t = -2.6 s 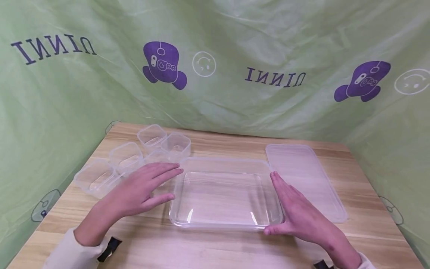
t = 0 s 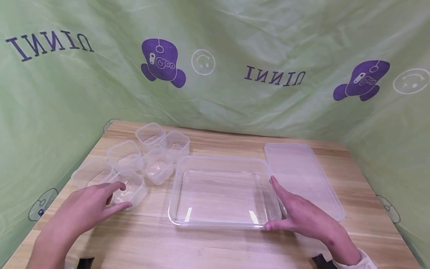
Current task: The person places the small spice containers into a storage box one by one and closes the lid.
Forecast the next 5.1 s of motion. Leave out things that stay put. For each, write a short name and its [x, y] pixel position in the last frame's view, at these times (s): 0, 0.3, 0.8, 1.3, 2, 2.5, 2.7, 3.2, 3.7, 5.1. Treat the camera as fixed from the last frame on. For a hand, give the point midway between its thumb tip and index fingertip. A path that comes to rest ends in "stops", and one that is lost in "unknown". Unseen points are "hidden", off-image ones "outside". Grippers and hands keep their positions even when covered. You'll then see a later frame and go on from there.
small clear plastic spice container: [129, 190] [129, 190] [131, 188] [133, 190] [133, 191] [145, 186] [153, 184] [175, 176] [197, 176] [242, 172]
left hand: [126, 201] [122, 206] [120, 208] [122, 207] [118, 205] [129, 204] [136, 201] [154, 193] [182, 187] [227, 182]

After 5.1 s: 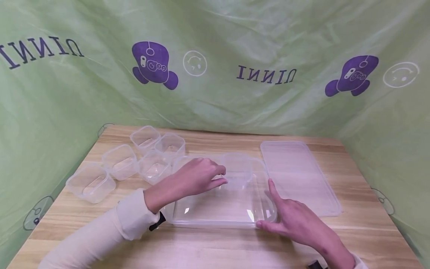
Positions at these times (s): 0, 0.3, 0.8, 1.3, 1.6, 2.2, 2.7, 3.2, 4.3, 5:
small clear plastic spice container: [236, 170] [236, 165] [238, 164] [244, 171] [245, 173] [246, 176] stops
left hand: [223, 182] [224, 178] [227, 174] [231, 179] [234, 182] [235, 186] [237, 185] [240, 185] [235, 175] [217, 171]

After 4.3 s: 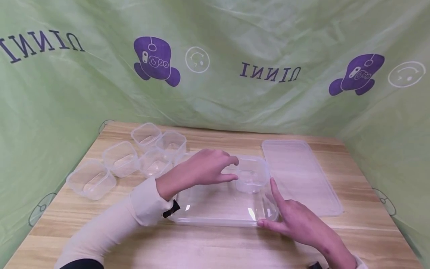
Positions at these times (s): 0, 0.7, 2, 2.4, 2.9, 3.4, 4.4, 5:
left hand: [237, 174] [219, 170] [154, 155] [129, 156] [102, 160] [86, 171] [74, 184] [83, 190]

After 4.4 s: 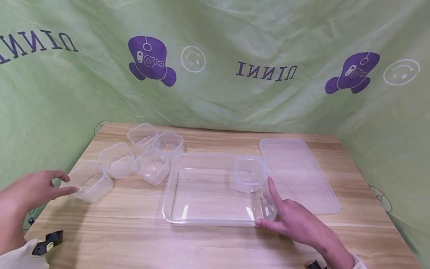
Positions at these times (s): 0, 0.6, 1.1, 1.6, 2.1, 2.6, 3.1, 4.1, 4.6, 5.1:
small clear plastic spice container: [89, 182] [89, 182] [89, 181] [91, 185] [90, 186] [91, 182] [92, 179] [122, 168] [143, 166] [172, 172]
left hand: [68, 187] [78, 192] [78, 198] [76, 199] [73, 198] [71, 198] [74, 198] [103, 191] [127, 189] [159, 191]
right hand: [265, 201] [264, 200] [264, 200] [264, 200] [264, 200] [264, 199] [265, 200] [265, 198] [267, 197] [269, 190]

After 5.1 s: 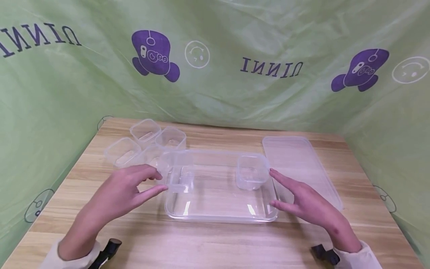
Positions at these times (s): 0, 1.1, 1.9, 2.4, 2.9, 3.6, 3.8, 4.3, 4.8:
small clear plastic spice container: [176, 171] [219, 188] [231, 193] [233, 197] [237, 196] [240, 200] [242, 199] [245, 199] [247, 199]
left hand: [162, 187] [209, 199] [221, 206] [223, 209] [223, 207] [225, 212] [228, 212] [231, 212] [232, 212]

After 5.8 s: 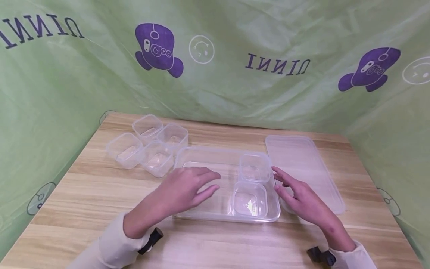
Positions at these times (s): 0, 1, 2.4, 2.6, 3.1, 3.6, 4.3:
left hand: [219, 184] [168, 153] [119, 150] [117, 152] [118, 156] [118, 159] [116, 161]

